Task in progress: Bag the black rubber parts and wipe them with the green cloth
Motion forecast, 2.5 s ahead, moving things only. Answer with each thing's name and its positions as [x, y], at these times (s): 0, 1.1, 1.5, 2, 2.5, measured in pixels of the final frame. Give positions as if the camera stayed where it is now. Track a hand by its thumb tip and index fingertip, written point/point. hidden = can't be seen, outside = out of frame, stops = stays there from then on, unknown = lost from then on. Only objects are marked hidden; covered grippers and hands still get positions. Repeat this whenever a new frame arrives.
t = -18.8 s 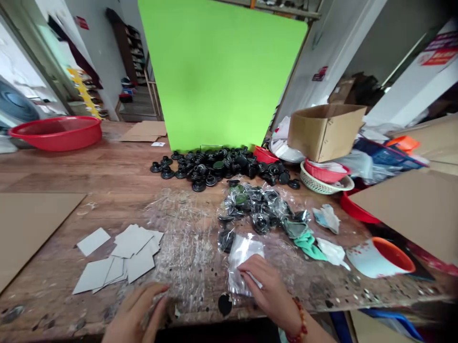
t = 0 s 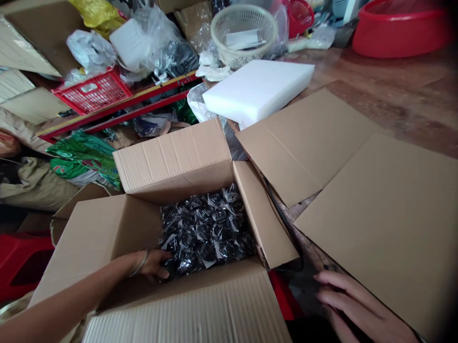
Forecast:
black rubber part in clear bag: [169, 266] [177, 262] [222, 236] [238, 223] [240, 216]
left hand: [165, 280]/[173, 265] [187, 250]/[190, 247] [219, 241]/[228, 226] [245, 229]/[248, 221] [244, 230]/[247, 220]

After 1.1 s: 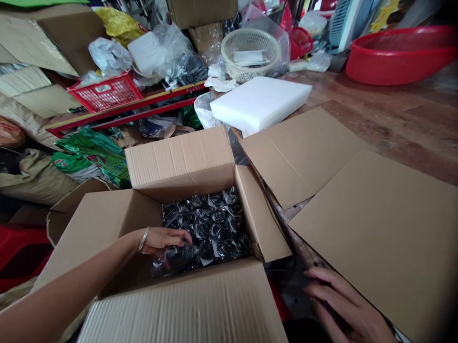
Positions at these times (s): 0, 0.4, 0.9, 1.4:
black rubber part in clear bag: [177, 255] [222, 233] [237, 223] [238, 217]
left hand: [189, 244]/[190, 243] [220, 236]/[228, 225] [243, 228]/[246, 221] [242, 231]/[245, 221]

